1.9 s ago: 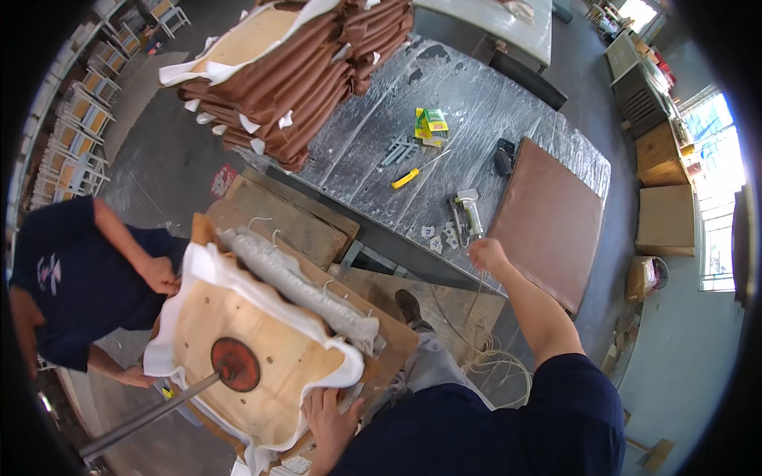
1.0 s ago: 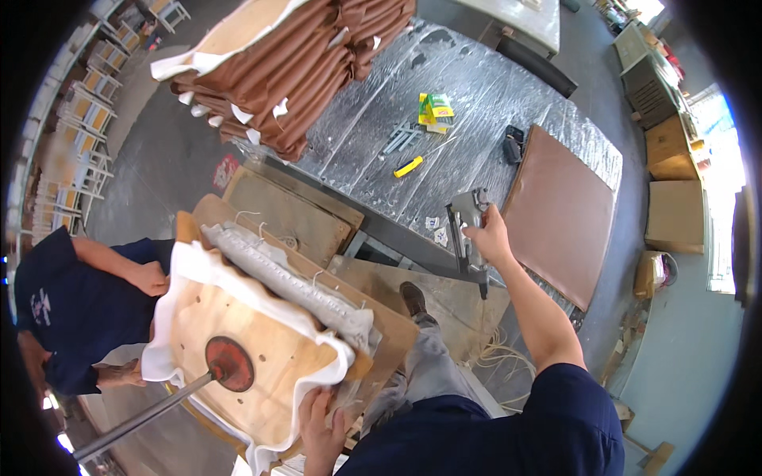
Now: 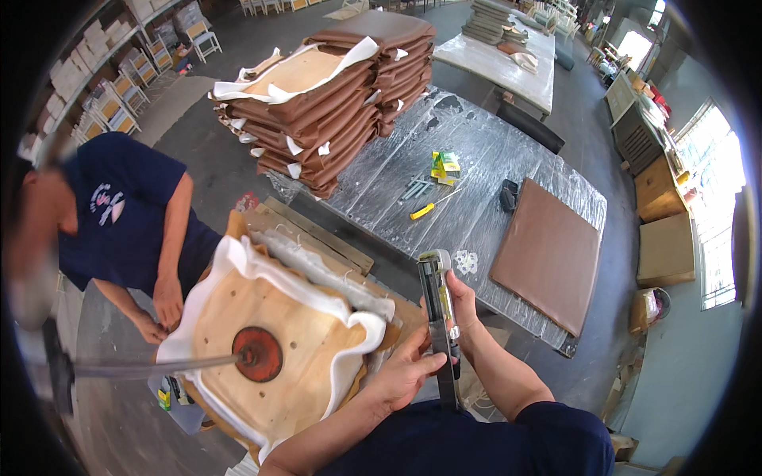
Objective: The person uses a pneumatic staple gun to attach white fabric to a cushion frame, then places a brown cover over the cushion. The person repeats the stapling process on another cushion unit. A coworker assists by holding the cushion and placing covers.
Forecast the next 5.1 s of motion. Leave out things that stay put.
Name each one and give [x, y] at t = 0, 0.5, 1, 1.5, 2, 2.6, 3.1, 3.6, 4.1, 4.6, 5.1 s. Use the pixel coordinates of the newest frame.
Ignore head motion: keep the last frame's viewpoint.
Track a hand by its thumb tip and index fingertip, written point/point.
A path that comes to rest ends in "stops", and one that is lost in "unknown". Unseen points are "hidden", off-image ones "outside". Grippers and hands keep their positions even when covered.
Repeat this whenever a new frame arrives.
gray pneumatic staple gun: [439, 312] [419, 263] [408, 273] [409, 274] [430, 300] [419, 389] [439, 343] [418, 374] [459, 390] [423, 373] [396, 361]
strip of metal staples: hidden hidden [410, 190] [406, 181] [417, 284] [403, 367] hidden hidden hidden hidden hidden
left hand: [440, 347]/[447, 326] [430, 269]/[427, 260] [421, 278]/[417, 272] [418, 277]/[417, 271] [436, 308]/[438, 290] [439, 420]/[429, 373] [445, 420]/[430, 386] [422, 409]/[403, 383] [429, 416]/[418, 379] [364, 368]/[353, 364] [350, 361]/[343, 361]
right hand: [450, 267]/[426, 285] [427, 210]/[430, 217] [414, 189]/[405, 186] [406, 185]/[404, 181] [439, 298]/[429, 293] [431, 369]/[420, 356] [450, 300]/[433, 318] [432, 370]/[422, 360] [453, 415]/[441, 356] [409, 390]/[410, 370] [387, 376]/[392, 366]

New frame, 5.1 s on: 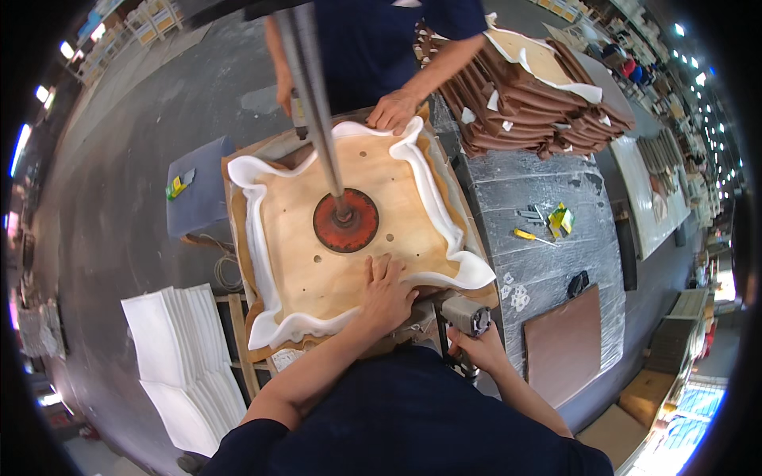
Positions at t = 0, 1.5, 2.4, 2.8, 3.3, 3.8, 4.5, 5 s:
gray pneumatic staple gun: [460, 324] [445, 296] [438, 318] [437, 313] [423, 343] [376, 340] [377, 332] [447, 313]
left hand: [417, 292]/[409, 287] [417, 290]/[415, 286] [340, 342]/[333, 333] [344, 335]/[335, 329] [344, 323]/[333, 324] [347, 316]/[339, 318] [349, 315]/[341, 314] [413, 300]/[402, 284]
right hand: [446, 329]/[449, 325] [431, 303]/[439, 302] [418, 324]/[431, 301] [419, 318]/[430, 307] [399, 348]/[414, 327] [354, 347]/[365, 342] [360, 341]/[371, 328] [431, 315]/[435, 314]

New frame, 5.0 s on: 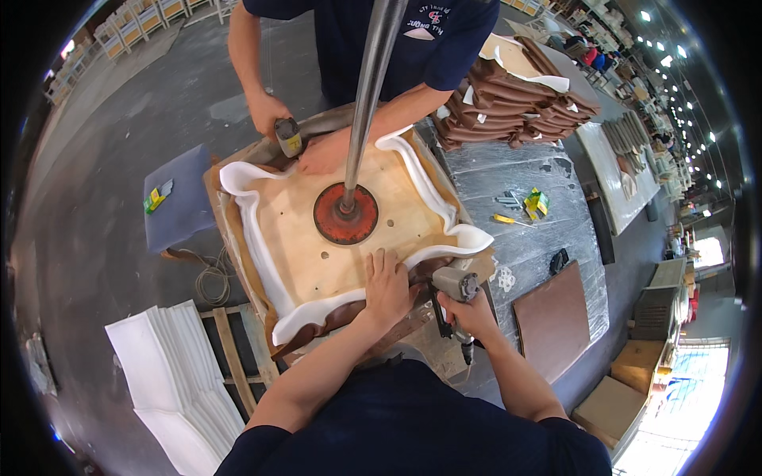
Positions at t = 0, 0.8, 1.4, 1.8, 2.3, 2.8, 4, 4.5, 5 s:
gray pneumatic staple gun: [452, 293] [444, 274] [442, 281] [442, 287] [436, 283] [433, 293] [424, 296] [427, 304] [421, 303]
left hand: [417, 285]/[404, 272] [417, 282]/[410, 276] [413, 286]/[406, 281] [409, 288]/[401, 286] [404, 301]/[392, 292] [403, 293]/[397, 289] [385, 311]/[378, 297] [391, 301]/[383, 296] [391, 298]/[385, 295]
right hand: [437, 296]/[441, 296] [429, 286]/[436, 278] [426, 291]/[435, 288] [427, 297]/[434, 297] [420, 295]/[429, 293] [418, 305]/[425, 303] [409, 306]/[416, 293] [411, 315]/[417, 305] [406, 314]/[412, 296]

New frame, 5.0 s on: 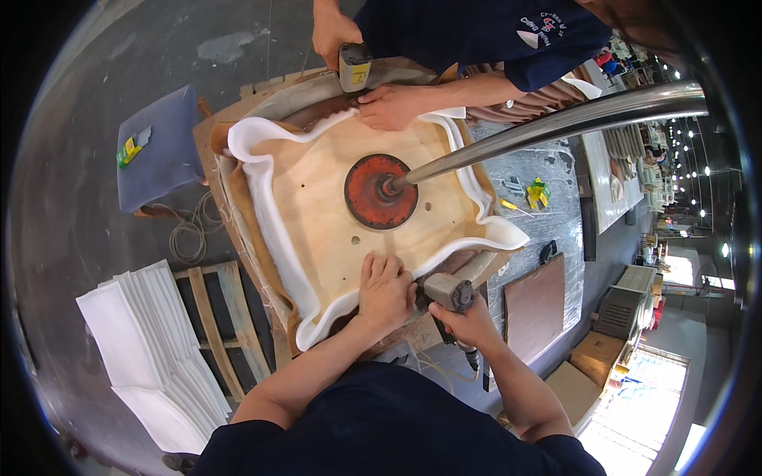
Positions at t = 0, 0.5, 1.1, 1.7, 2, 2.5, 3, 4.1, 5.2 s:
gray pneumatic staple gun: [446, 296] [449, 299] [443, 296] [439, 302] [438, 308] [436, 304] [430, 311] [442, 338] [446, 344]
left hand: [414, 288]/[407, 283] [410, 292]/[401, 284] [404, 294]/[396, 285] [398, 295]/[395, 287] [396, 292]/[392, 288] [395, 294]/[387, 249] [393, 290]/[388, 250] [392, 285]/[384, 243] [351, 306]/[348, 301]
right hand: [431, 308]/[435, 287] [431, 312]/[436, 287] [427, 306]/[434, 278] [420, 314]/[429, 288] [420, 323]/[427, 298] [416, 316]/[424, 303] [412, 324]/[421, 295] [421, 345]/[436, 316] [429, 354]/[438, 332]

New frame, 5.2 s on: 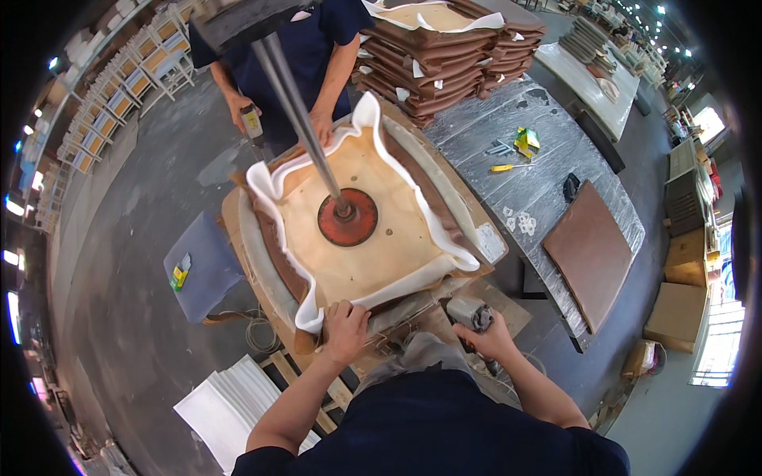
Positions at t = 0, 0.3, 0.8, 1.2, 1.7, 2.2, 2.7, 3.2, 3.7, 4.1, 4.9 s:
gray pneumatic staple gun: [469, 317] [476, 281] [475, 280] [475, 274] [460, 254] [460, 251] [456, 249] [457, 249] [458, 267] [456, 266] [433, 296]
left hand: [369, 316]/[364, 312] [413, 296]/[406, 291] [433, 276]/[430, 271] [432, 263]/[424, 263] [434, 257]/[428, 256] [433, 261]/[427, 255] [431, 258]/[427, 253] [425, 257]/[416, 250] [394, 311]/[386, 303] [396, 308]/[386, 303] [392, 293]/[385, 297]
right hand: [454, 331]/[460, 309] [463, 293]/[468, 271] [461, 292]/[467, 258] [463, 286]/[469, 266] [447, 263]/[454, 261] [446, 262]/[454, 262] [442, 257]/[449, 258] [444, 265]/[450, 262] [442, 282]/[452, 260] [440, 276]/[451, 255] [417, 307]/[427, 300]

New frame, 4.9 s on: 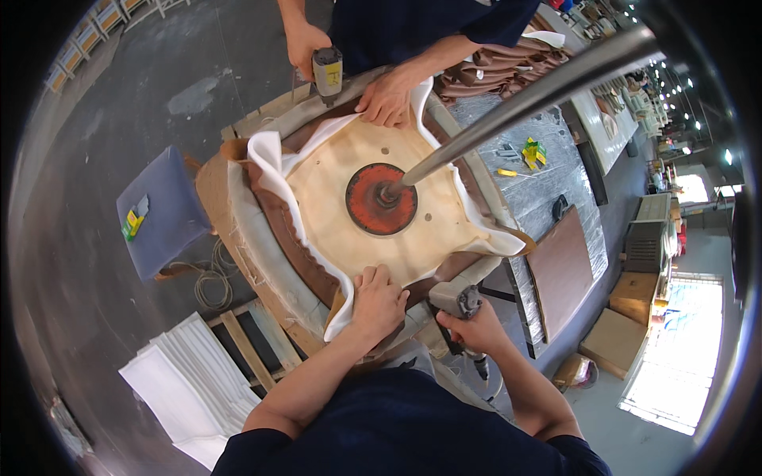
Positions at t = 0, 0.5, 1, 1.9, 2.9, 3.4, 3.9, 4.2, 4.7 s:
gray pneumatic staple gun: [454, 306] [439, 300] [470, 305] [472, 263] [472, 272] [466, 272] [459, 276] [457, 285] [455, 284]
left hand: [407, 294]/[397, 296] [410, 294]/[403, 296] [429, 280]/[419, 270] [448, 265]/[441, 263] [439, 277]/[429, 269] [430, 282]/[421, 271] [427, 279]/[420, 271] [424, 276]/[418, 271] [422, 286]/[408, 252]
right hand: [438, 316]/[443, 307] [423, 312]/[426, 301] [453, 309]/[457, 308] [459, 273]/[469, 263] [457, 286]/[463, 278] [451, 287]/[459, 277] [446, 286]/[453, 280] [443, 297]/[449, 288] [441, 295]/[445, 288]

